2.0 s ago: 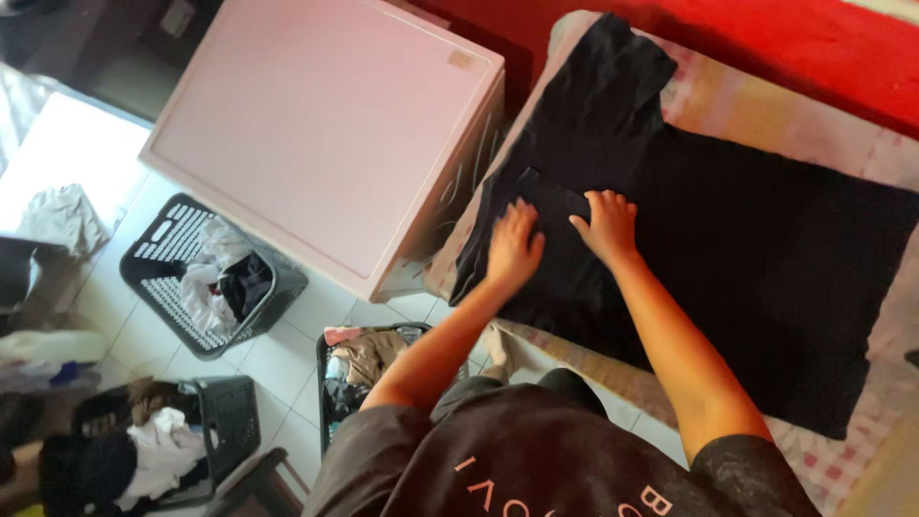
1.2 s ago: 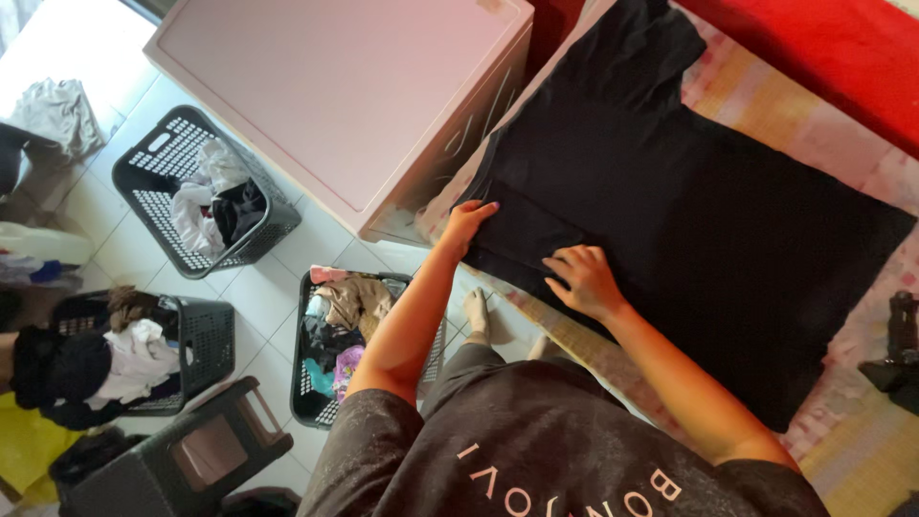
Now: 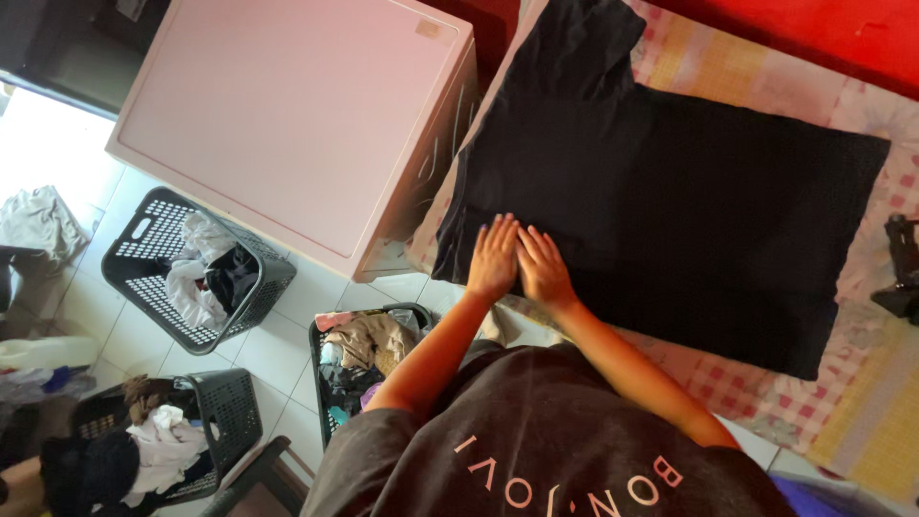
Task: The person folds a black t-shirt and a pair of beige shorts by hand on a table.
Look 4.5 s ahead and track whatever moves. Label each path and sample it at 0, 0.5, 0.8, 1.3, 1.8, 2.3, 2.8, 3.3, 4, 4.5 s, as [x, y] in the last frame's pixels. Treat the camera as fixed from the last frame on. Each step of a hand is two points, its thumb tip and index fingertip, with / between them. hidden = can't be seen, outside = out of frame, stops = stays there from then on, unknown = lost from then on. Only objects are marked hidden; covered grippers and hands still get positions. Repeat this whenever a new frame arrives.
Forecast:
black t-shirt: [653, 208] [651, 205] [650, 204] [651, 204] [648, 206] [668, 206] [659, 202] [650, 218] [655, 244] [651, 253]
left hand: [515, 250]/[517, 220] [492, 231]/[477, 200] [561, 285]/[565, 245] [590, 301]/[602, 267] [645, 325]/[651, 287] [661, 247]/[664, 210] [551, 112]/[533, 78] [519, 77]/[508, 51] [472, 138]/[467, 132] [463, 190]/[459, 174]
right hand: [525, 265]/[520, 242] [586, 254]/[584, 235] [580, 240]/[579, 237] [594, 297]/[602, 268] [790, 327]/[830, 310] [721, 238]/[748, 213] [810, 147]/[844, 120] [840, 144]/[847, 131] [876, 252]/[876, 251] [838, 307]/[834, 303]

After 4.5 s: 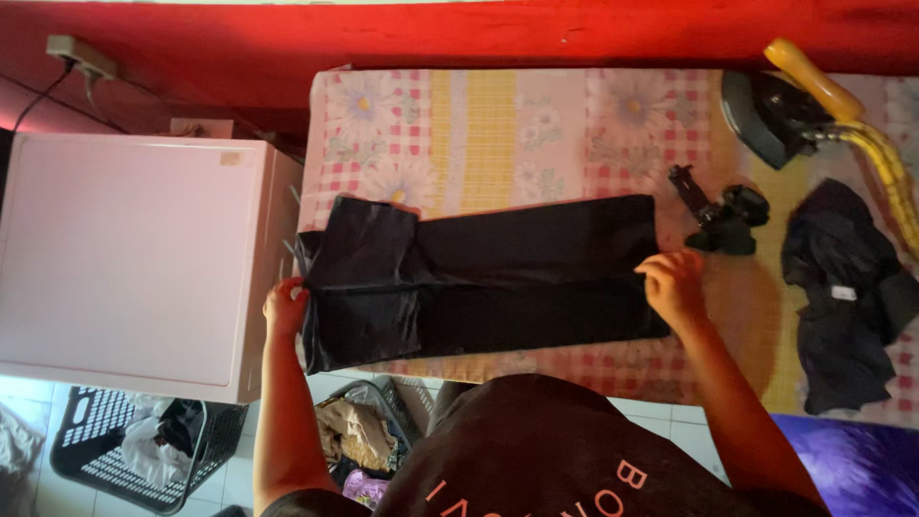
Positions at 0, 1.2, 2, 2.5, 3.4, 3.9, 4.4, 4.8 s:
left hand: [306, 286]/[298, 274] [547, 302]/[543, 267] [409, 301]/[399, 282] [338, 253]/[324, 249] [331, 263]/[328, 266] [323, 266]/[322, 269] [323, 277]/[321, 279] [322, 292]/[301, 272]
right hand: [648, 270]/[642, 269] [600, 263]/[613, 231] [483, 276]/[481, 260] [408, 257]/[415, 246] [407, 252]/[414, 251] [420, 251]/[424, 251] [409, 258]/[422, 253] [408, 268]/[415, 243]

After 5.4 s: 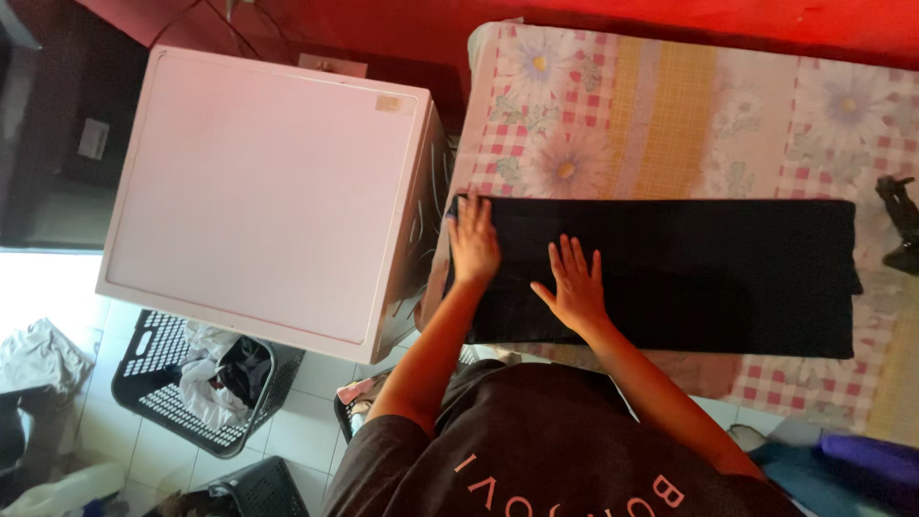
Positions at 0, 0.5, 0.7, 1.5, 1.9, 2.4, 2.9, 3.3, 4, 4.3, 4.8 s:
left hand: [497, 230]/[487, 199] [462, 194]/[450, 186] [522, 239]/[513, 208] [539, 252]/[533, 217] [584, 249]/[567, 211] [662, 258]/[651, 221] [722, 291]/[717, 254] [671, 316]/[679, 286] [533, 244]/[517, 214] [480, 211]/[461, 185] [524, 222]/[503, 188]
right hand: [537, 284]/[553, 245] [575, 263]/[587, 252] [573, 244]/[586, 241] [557, 260]/[567, 229] [632, 250]/[656, 217] [697, 236]/[724, 201] [804, 228]/[847, 204] [765, 276]/[791, 252] [574, 258]/[569, 229] [538, 261]/[548, 223] [626, 243]/[650, 214]

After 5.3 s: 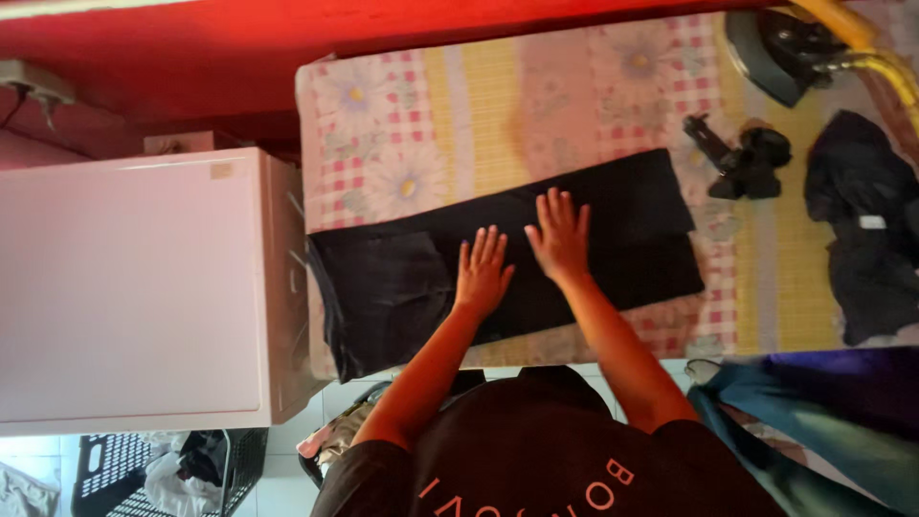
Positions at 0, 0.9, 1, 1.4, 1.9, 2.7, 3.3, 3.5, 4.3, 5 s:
black t-shirt: [505, 264] [510, 259] [511, 259] [466, 269] [426, 282] [400, 295] [413, 290] [411, 283] [411, 288] [413, 290]
left hand: [508, 265]/[499, 232] [555, 336]/[545, 302] [564, 340]/[554, 306] [504, 294]/[506, 275] [348, 290]/[364, 280] [355, 285]/[333, 260] [366, 264]/[335, 242] [412, 294]/[394, 265] [369, 315]/[339, 292] [411, 260]/[387, 232]
right hand: [539, 227]/[556, 195] [671, 226]/[695, 215] [666, 216]/[689, 211] [579, 213]/[593, 208] [364, 311]/[355, 279] [402, 292]/[394, 279] [460, 233]/[476, 203] [428, 282]/[429, 253] [477, 295]/[486, 263] [445, 241]/[446, 212]

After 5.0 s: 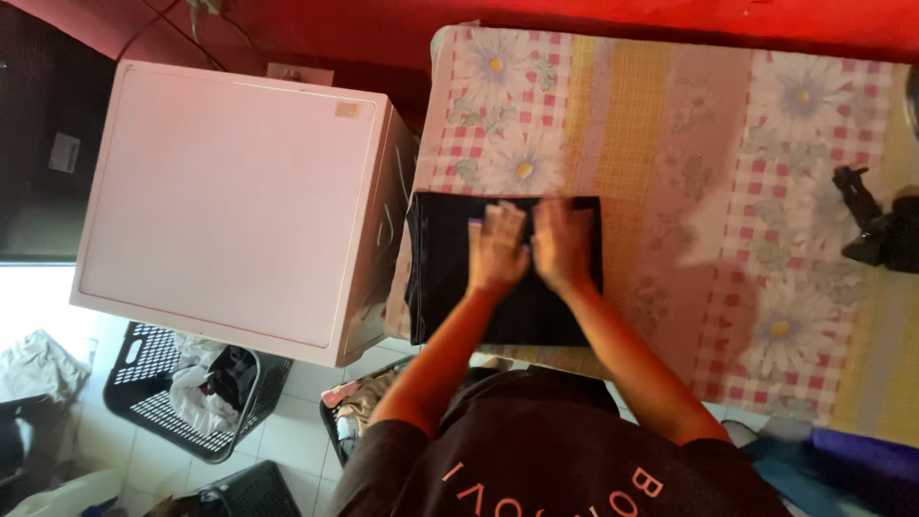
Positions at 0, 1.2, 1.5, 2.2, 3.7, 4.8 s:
black t-shirt: [505, 270] [507, 268] [508, 265] [571, 183] [545, 234] [531, 231]
left hand: [511, 240]/[496, 206] [533, 227]/[529, 185] [552, 210]/[550, 177] [468, 219]/[484, 214] [471, 265]/[454, 245] [585, 288]/[587, 256]
right hand: [550, 230]/[561, 201] [576, 329]/[600, 306] [587, 311]/[599, 291] [638, 289]/[635, 282] [630, 235]/[632, 229] [625, 184]/[625, 183]

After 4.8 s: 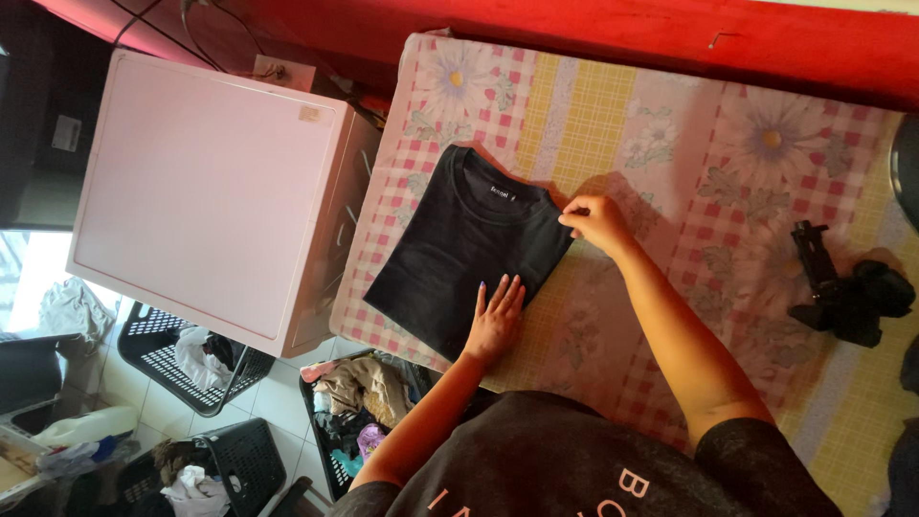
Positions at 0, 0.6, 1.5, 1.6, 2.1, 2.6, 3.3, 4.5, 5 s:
left hand: [516, 317]/[521, 286] [517, 317]/[523, 288] [519, 321]/[526, 293] [519, 321]/[526, 294] [541, 300]/[544, 267] [562, 276]/[557, 241] [444, 300]/[433, 266] [470, 132]/[472, 133] [465, 237]/[463, 196]
right hand: [565, 220]/[568, 217] [564, 226]/[566, 215] [566, 226]/[570, 224] [567, 227]/[572, 224] [571, 228]/[580, 226] [550, 227]/[555, 208] [489, 272]/[500, 245] [379, 309]/[381, 306] [471, 261]/[499, 231]

